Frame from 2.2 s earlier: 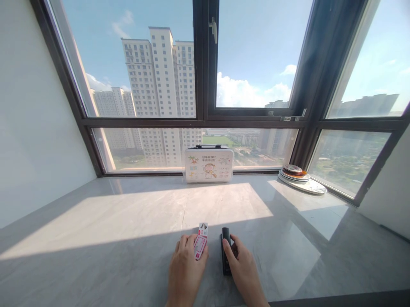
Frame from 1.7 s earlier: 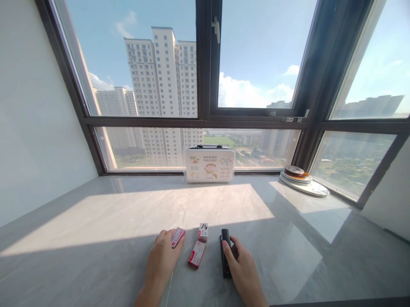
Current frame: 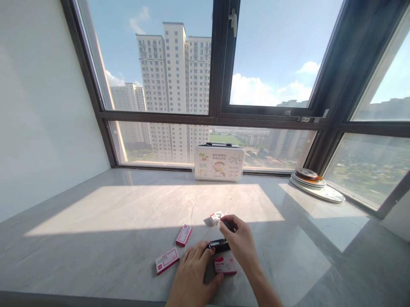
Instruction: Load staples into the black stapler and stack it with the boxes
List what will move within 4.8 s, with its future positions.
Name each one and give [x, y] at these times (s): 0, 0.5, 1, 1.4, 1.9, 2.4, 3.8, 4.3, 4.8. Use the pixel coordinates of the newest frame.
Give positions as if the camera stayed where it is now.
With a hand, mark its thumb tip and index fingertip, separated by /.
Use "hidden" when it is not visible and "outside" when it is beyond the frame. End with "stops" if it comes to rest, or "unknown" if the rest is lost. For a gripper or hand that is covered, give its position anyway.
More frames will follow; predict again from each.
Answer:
black stapler: [220, 242] [233, 245] [232, 245] [241, 244] [242, 244] [234, 245] [222, 240] [225, 240] [230, 245]
pink staple box: [225, 264] [225, 264] [230, 261] [211, 260] [207, 264] [212, 262] [226, 270] [169, 265] hidden
left hand: [218, 277]/[217, 252] [215, 274]/[217, 258] [210, 274]/[212, 259] [210, 275]/[212, 259] [209, 277]/[213, 259] [207, 275]/[209, 258] [227, 273]/[226, 264] [177, 270]/[173, 268] [194, 253]/[192, 231]
right hand: [225, 224]/[223, 223] [251, 250]/[251, 263] [235, 249]/[237, 256] [215, 244]/[215, 249] [211, 242]/[212, 245] [226, 261]/[227, 267] [223, 243]/[226, 241] [224, 240]/[227, 238] [228, 242]/[232, 243]

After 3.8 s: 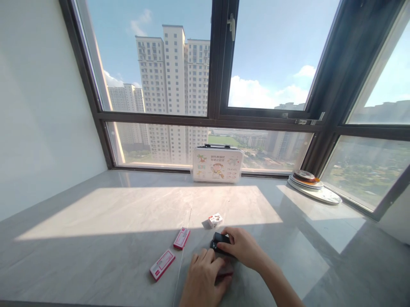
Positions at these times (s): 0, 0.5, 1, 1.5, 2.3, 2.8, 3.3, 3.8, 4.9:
black stapler: [220, 243] [224, 243] [229, 248] [242, 263] [180, 246] [177, 246] stops
pink staple box: [162, 264] [163, 262] hidden hidden hidden hidden [153, 256] stops
pink staple box: [182, 238] [182, 238] [186, 235] [207, 218] [165, 231] [161, 233] stops
pink staple box: [224, 275] [167, 270] hidden hidden hidden hidden [164, 257] stops
small white staple box: [215, 220] [215, 220] [215, 220] [219, 221] [174, 231] [171, 231] stops
left hand: [226, 277]/[225, 268] [175, 275]/[170, 273] [192, 257]/[190, 234] [217, 234]/[216, 215] [171, 247]/[175, 236] [178, 253]/[181, 237] [222, 257]/[220, 237] stops
right hand: [221, 246]/[224, 244] [222, 244]/[225, 241] [226, 245]/[231, 246] [243, 250]/[240, 252] [184, 242]/[180, 239] unknown

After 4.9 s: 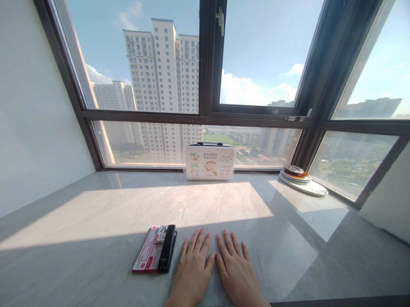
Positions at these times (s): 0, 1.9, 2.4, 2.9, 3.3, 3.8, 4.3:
black stapler: [167, 248] [188, 239] [208, 236] [220, 233] stops
pink staple box: [154, 258] [154, 258] [154, 258] [154, 258] [183, 258] [221, 258] [207, 260]
left hand: [213, 255]/[214, 235] [187, 277]/[193, 269] [204, 268]/[210, 247] [198, 256]/[197, 238] unknown

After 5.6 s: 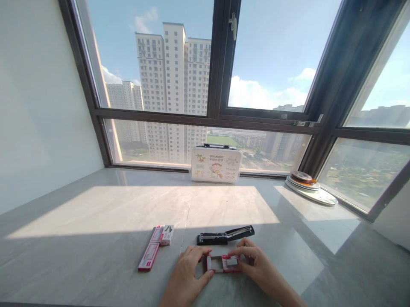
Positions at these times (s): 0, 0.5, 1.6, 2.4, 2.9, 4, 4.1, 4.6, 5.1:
black stapler: [225, 237] [225, 237] [226, 245] [232, 243] [231, 243] [226, 245] [226, 245] [229, 244] [212, 247]
strip of metal staples: [232, 262] [234, 267] [211, 248] hidden hidden hidden hidden hidden hidden
left hand: [209, 273]/[213, 253] [219, 263]/[222, 262] [205, 259]/[204, 250] stops
right hand: [238, 261]/[230, 256] [230, 274]/[227, 265] [212, 249]/[208, 248] [212, 251]/[208, 251] [214, 251]/[213, 257] [215, 248]/[213, 246] [215, 246]/[216, 248] [251, 242]/[247, 246] [218, 251]/[220, 245]

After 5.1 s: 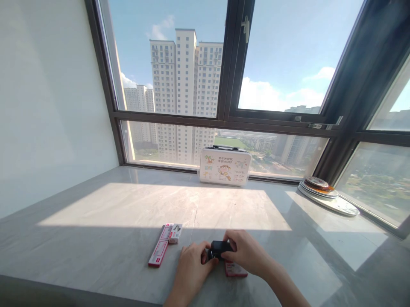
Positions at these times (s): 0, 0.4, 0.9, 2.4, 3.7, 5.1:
black stapler: [220, 249] [248, 245] [240, 255] [235, 254] [236, 255] [299, 253]
pink staple box: [158, 253] [158, 253] [158, 253] [158, 253] [224, 275] [291, 267]
pink staple box: [166, 233] [166, 233] [166, 233] [177, 234] [224, 259] [290, 254]
pink staple box: [236, 269] [245, 283] [222, 264] [225, 277] [225, 280] [291, 271]
small white staple box: [176, 233] [176, 233] [176, 233] hidden [184, 235] [280, 236]
left hand: [214, 260]/[213, 253] [235, 292]/[260, 284] [218, 279]/[222, 253] [185, 231]/[189, 219] [185, 225]/[177, 240] [247, 236]/[242, 239]
right hand: [227, 254]/[229, 248] [241, 238]/[244, 238] [242, 251]/[231, 248] [235, 256]/[234, 248] [231, 276]/[238, 247] unknown

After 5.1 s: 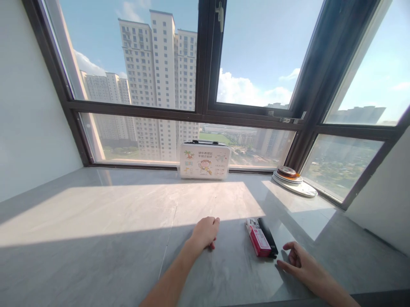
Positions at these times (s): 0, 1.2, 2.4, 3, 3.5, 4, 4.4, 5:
black stapler: [268, 237] [268, 237] [268, 237] [268, 237] [268, 237] [268, 237] [261, 238] [210, 239]
pink staple box: [260, 239] [260, 239] [260, 239] [260, 239] [260, 239] [260, 239] [260, 239] [192, 242]
small white staple box: [252, 224] [252, 224] [252, 224] [252, 224] [252, 224] [252, 224] [252, 224] [196, 227]
left hand: [224, 228]/[220, 231] [192, 253]/[192, 234] [191, 254]/[192, 234] [192, 254]/[192, 234] [192, 253]/[192, 234] [192, 253]/[191, 234] [192, 253]/[192, 235] [195, 246]/[188, 232]

